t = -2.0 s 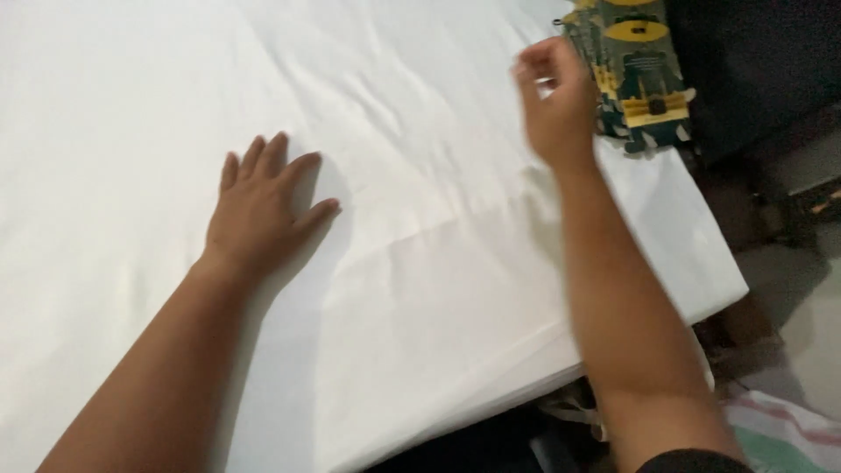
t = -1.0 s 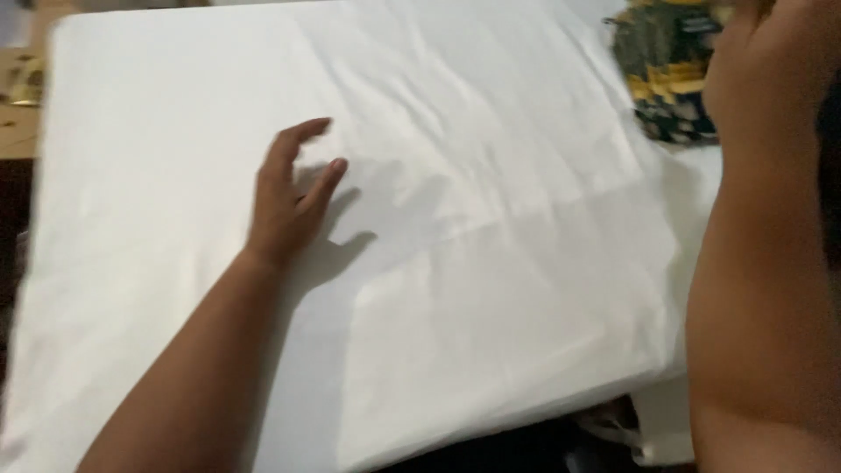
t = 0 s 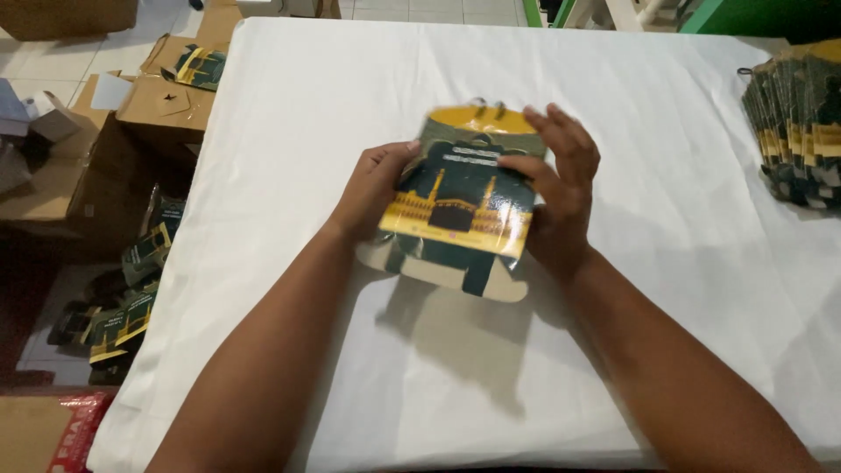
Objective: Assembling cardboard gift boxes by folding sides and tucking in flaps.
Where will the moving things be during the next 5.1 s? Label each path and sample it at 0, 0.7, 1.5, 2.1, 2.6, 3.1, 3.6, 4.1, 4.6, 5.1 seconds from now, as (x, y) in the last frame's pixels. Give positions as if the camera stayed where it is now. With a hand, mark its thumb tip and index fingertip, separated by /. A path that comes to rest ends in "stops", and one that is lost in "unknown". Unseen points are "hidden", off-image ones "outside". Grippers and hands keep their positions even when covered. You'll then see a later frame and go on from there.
green and yellow cardboard gift box: (457, 200) (484, 150) (452, 141) (467, 166) (463, 154) (482, 162) (497, 173) (497, 183) (495, 185) (511, 167)
left hand: (426, 143)/(431, 171) (442, 158)/(440, 126) (475, 168)/(384, 94) (423, 186)/(475, 142) (478, 210)/(440, 102) (494, 217)/(457, 129) (456, 191)/(455, 150) (456, 183)/(475, 175) (439, 157)/(463, 144) (506, 211)/(509, 187)
right hand: (490, 180)/(497, 161) (507, 177)/(509, 151) (492, 203)/(509, 135) (468, 198)/(518, 128) (462, 221)/(503, 142) (502, 204)/(517, 160) (526, 188)/(526, 156) (531, 196)/(541, 175) (568, 207)/(589, 164) (525, 211)/(563, 179)

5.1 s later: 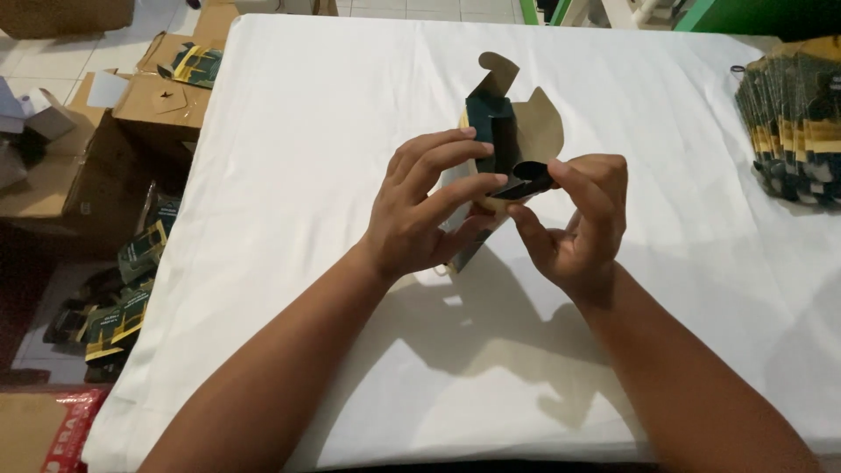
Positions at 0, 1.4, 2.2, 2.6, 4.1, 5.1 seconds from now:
green and yellow cardboard gift box: (502, 158) (472, 169) (501, 153) (496, 155) (500, 157) (509, 167)
left hand: (499, 204)/(502, 180) (431, 200)/(404, 112) (499, 217)/(511, 216) (502, 214)/(500, 204) (461, 185)/(469, 171) (483, 199)/(473, 171)
right hand: (518, 204)/(556, 171) (481, 236)/(530, 188) (527, 220)/(522, 201) (516, 215)/(551, 187) (492, 186)/(504, 168) (504, 186)/(524, 197)

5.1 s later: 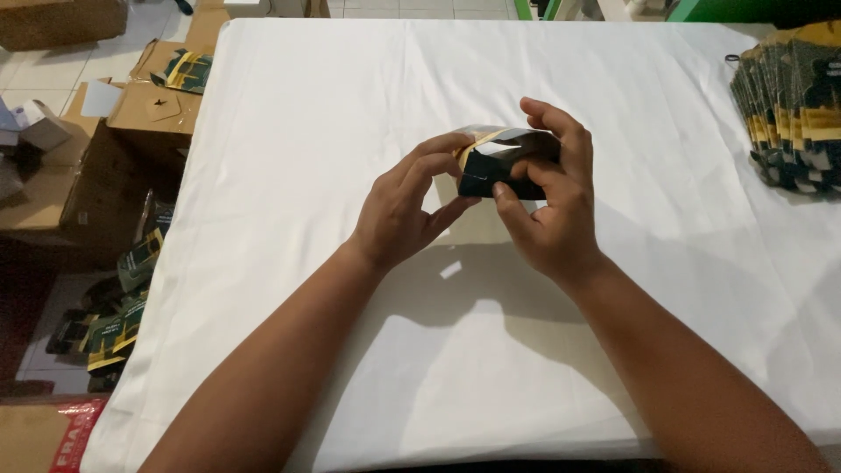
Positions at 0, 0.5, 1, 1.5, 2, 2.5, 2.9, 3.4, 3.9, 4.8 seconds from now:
green and yellow cardboard gift box: (499, 164) (491, 176) (477, 166) (476, 161) (478, 159) (470, 163) (475, 147) (475, 148) (476, 150) (491, 192)
left hand: (475, 197)/(463, 170) (481, 197)/(481, 160) (462, 181)/(471, 140) (479, 194)/(471, 182) (481, 193)/(473, 185) (479, 181)/(460, 182) (476, 185)/(458, 126) (453, 171)/(429, 118) (493, 218)/(461, 142) (491, 255)/(488, 220)
right hand: (495, 184)/(515, 194) (472, 204)/(486, 183) (499, 171)/(515, 141) (494, 174)/(503, 181) (493, 176)/(500, 184) (491, 187)/(510, 142) (499, 174)/(546, 117) (504, 176)/(556, 106) (477, 198)/(505, 171) (536, 173)/(536, 170)

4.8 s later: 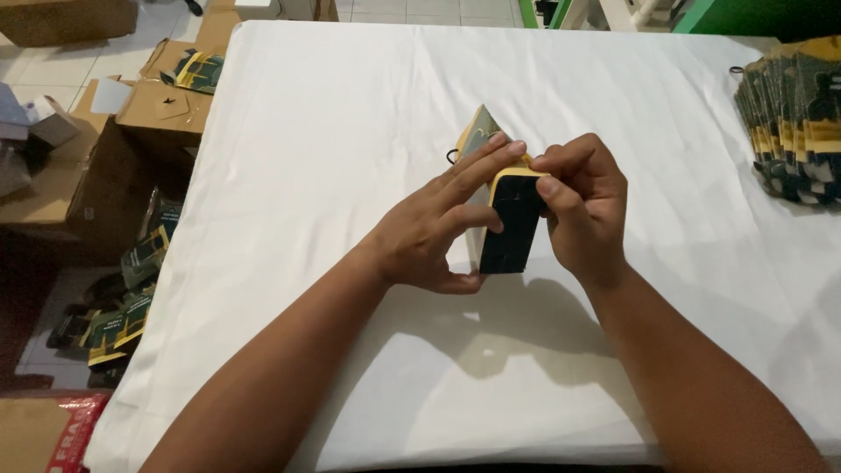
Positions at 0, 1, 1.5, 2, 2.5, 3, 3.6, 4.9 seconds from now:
green and yellow cardboard gift box: (499, 197) (487, 184) (488, 183) (485, 177) (483, 158) (478, 161) (473, 140) (483, 178)
left hand: (498, 259)/(496, 224) (485, 242)/(479, 213) (487, 238)/(485, 211) (493, 233)/(481, 202) (473, 184)/(443, 124) (466, 189)/(453, 160) (458, 161)/(437, 110) (476, 224)/(482, 178)
right hand: (544, 179)/(545, 176) (510, 187)/(538, 171) (526, 178)/(522, 173) (498, 204)/(528, 155) (500, 191)/(540, 132) (503, 196)/(525, 168) (493, 225)/(518, 180) (542, 198)/(568, 98)

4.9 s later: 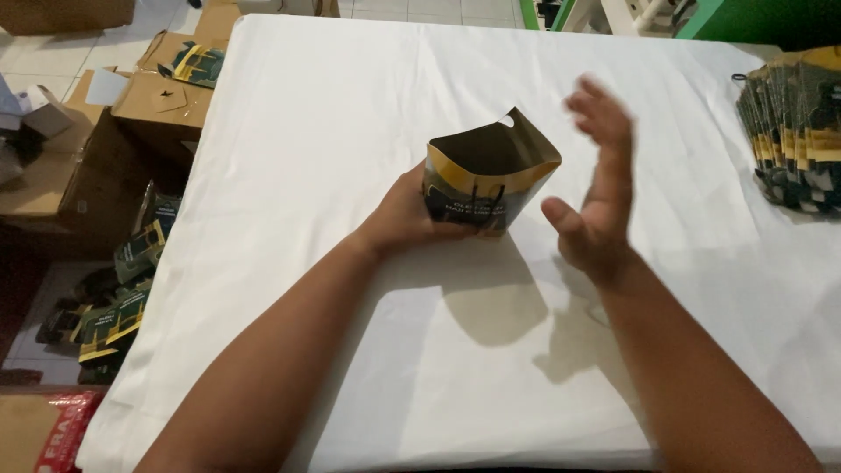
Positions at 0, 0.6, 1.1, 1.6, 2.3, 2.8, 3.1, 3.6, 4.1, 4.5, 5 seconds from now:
green and yellow cardboard gift box: (488, 179) (488, 180) (480, 186) (484, 187) (493, 190) (494, 188) (496, 183) (468, 190) (475, 195) (493, 184) (500, 191)
left hand: (480, 225)/(486, 178) (474, 232)/(472, 167) (473, 233)/(469, 167) (482, 222)/(453, 144) (475, 184)/(476, 173) (474, 184)/(457, 159) (463, 163)/(420, 126) (471, 187)/(462, 148) (471, 190)/(470, 158) (468, 178)/(477, 158) (478, 177)/(482, 176)
right hand: (550, 199)/(577, 99) (538, 91)/(551, 98) (498, 120)/(512, 118) (528, 183)/(536, 153) (524, 193)/(511, 171) (539, 187)/(554, 154) (520, 206)/(588, 133) (492, 218)/(507, 173) (502, 208)/(521, 166) (568, 190)/(516, 141) (535, 179)/(513, 168)

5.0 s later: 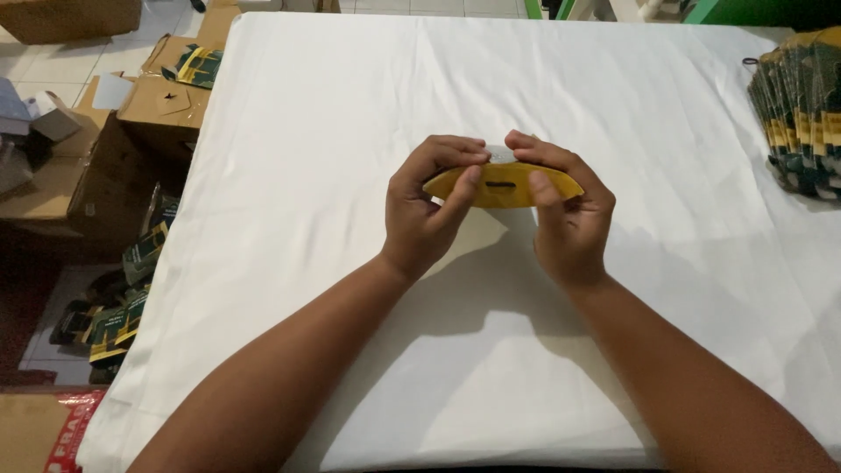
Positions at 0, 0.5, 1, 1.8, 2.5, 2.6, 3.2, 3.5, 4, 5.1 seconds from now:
green and yellow cardboard gift box: (499, 183) (496, 191) (502, 191) (500, 198) (500, 192) (504, 190) (489, 167) (491, 164) (487, 155) (512, 180)
left hand: (476, 168)/(480, 167) (484, 169)/(474, 176) (506, 217)/(490, 180) (510, 230)/(507, 183) (493, 217)/(493, 173) (488, 214)/(491, 172) (469, 167)/(411, 101) (467, 155)/(415, 102) (493, 208)/(490, 179) (477, 173)/(482, 154)
right hand: (535, 169)/(513, 159) (524, 166)/(501, 171) (525, 164)/(512, 162) (529, 178)/(518, 175) (516, 186)/(512, 192) (521, 186)/(524, 179) (506, 188)/(560, 107) (502, 179)/(535, 134) (514, 177)/(534, 123) (579, 140)/(533, 161)

